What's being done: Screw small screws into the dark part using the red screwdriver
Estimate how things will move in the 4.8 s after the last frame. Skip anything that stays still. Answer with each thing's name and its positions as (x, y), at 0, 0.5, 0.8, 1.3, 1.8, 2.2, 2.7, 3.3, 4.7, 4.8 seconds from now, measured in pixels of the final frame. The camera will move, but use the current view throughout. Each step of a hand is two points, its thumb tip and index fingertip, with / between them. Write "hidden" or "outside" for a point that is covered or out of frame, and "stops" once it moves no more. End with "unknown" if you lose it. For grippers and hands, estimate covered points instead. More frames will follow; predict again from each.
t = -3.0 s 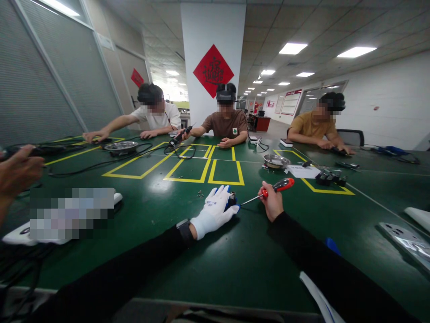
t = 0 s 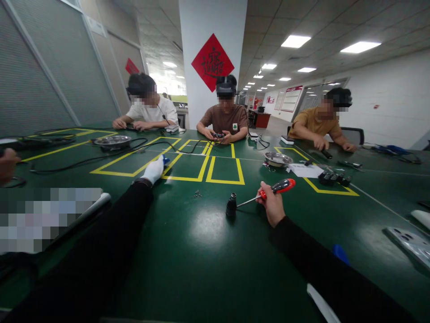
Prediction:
red and black screwdriver: (271, 190) (277, 196) (268, 197) (260, 195) (246, 190) (239, 193) (233, 195) (240, 194) (250, 193) (250, 194)
right hand: (263, 183)/(261, 193) (262, 184)/(265, 188) (261, 185)/(260, 188) (250, 191)/(253, 187) (252, 189)/(255, 185) (251, 189)/(249, 186) (247, 190)/(246, 187) (255, 187)/(253, 187) (264, 186)/(259, 187) (264, 187)/(259, 187)

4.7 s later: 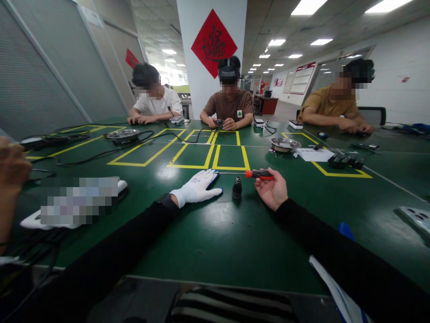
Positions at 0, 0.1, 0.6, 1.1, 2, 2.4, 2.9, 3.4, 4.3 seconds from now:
red and black screwdriver: (254, 174) (254, 174) (255, 174) (256, 174) (246, 199) (243, 201) stops
left hand: (220, 191)/(218, 174) (219, 190)/(218, 174) (211, 168)/(217, 165) (216, 169)/(223, 170) (231, 188)/(232, 183) (234, 194)/(236, 188) (234, 197)/(238, 196) (229, 187)/(232, 177) (242, 198)/(239, 187)
right hand: (269, 170)/(264, 170) (269, 170)/(264, 171) (271, 170)/(266, 171) (271, 170)/(267, 171) (243, 189)/(244, 189) (239, 191)/(234, 191) (240, 196)/(234, 197) (245, 182)/(244, 183) (238, 194)/(239, 194)

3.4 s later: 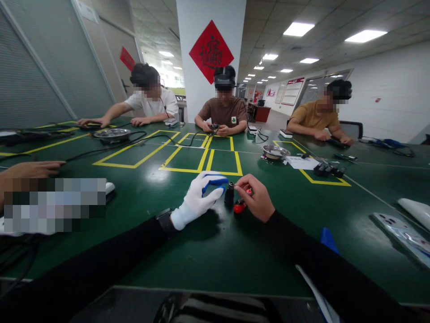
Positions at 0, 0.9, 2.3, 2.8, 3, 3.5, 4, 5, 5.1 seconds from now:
red and black screwdriver: (243, 201) (243, 201) (243, 201) (244, 198) (241, 197) (245, 171) (265, 171) (261, 173) (261, 174)
left hand: (222, 192)/(226, 182) (234, 203)/(232, 192) (236, 203)/(236, 185) (234, 196)/(235, 186) (233, 199)/(235, 186) (233, 203)/(235, 185) (236, 200)/(237, 186) (238, 199)/(237, 192) (238, 198)/(237, 195)
right hand: (238, 188)/(236, 188) (231, 199)/(232, 199) (233, 198)/(232, 199) (254, 193)/(244, 192) (253, 195)/(243, 195) (249, 183)/(246, 178) (257, 183)/(251, 179) (253, 187)/(248, 181) (253, 186)/(248, 180)

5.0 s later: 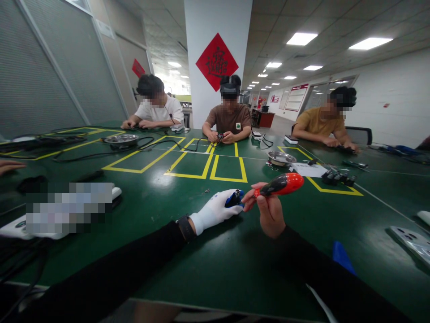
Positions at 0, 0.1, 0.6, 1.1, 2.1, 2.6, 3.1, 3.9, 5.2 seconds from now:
red and black screwdriver: (271, 188) (270, 188) (261, 178) (266, 182) (268, 180) (267, 182) (269, 186) (292, 184) (268, 187)
left hand: (243, 207)/(242, 200) (243, 206)/(241, 203) (242, 206)/(239, 205) (242, 208)/(240, 201) (240, 208)/(239, 206) (241, 209)/(240, 205) (241, 212)/(240, 200) (242, 212)/(240, 189) (205, 177)/(201, 168)
right hand: (259, 196)/(253, 189) (258, 195)/(253, 189) (256, 186)/(254, 178) (255, 190)/(255, 181) (260, 186)/(259, 181) (255, 188)/(257, 177) (254, 194)/(254, 188) (285, 180)/(283, 182) (261, 184)/(259, 182)

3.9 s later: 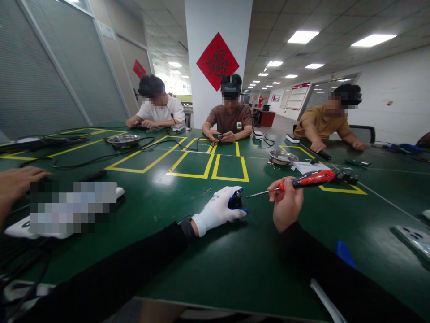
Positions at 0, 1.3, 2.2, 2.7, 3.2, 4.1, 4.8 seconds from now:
red and black screwdriver: (296, 184) (271, 186) (245, 190) (249, 187) (249, 186) (248, 187) (242, 199)
left hand: (245, 212)/(243, 189) (208, 177)/(203, 168) (211, 186)/(205, 174) (211, 184)/(208, 176) (210, 176)/(214, 179) (214, 179)/(214, 179) (213, 173)/(214, 187)
right hand: (289, 180)/(286, 181) (264, 183)/(262, 182) (249, 192)/(250, 185) (254, 188)/(255, 184) (257, 187)/(257, 183) (260, 185)/(257, 184) (245, 208)/(243, 209)

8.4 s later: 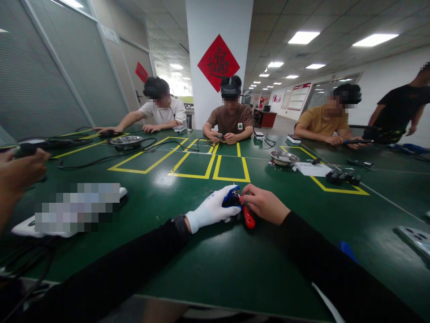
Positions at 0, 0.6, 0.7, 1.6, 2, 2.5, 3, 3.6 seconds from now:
red and black screwdriver: (246, 210) (245, 209) (246, 210) (268, 179) (257, 185) (259, 187) (260, 190) (258, 178)
left hand: (239, 210)/(238, 187) (238, 209)/(238, 191) (238, 208)/(238, 186) (237, 209)/(241, 191) (237, 209)/(241, 194) (239, 207)/(239, 193) (239, 209)/(241, 198) (239, 207)/(239, 203)
right hand: (251, 204)/(242, 204) (254, 207)/(243, 205) (254, 207)/(244, 207) (265, 184)/(264, 180) (254, 194)/(253, 190) (254, 198)/(251, 191) (253, 198)/(251, 192) (255, 186)/(252, 180)

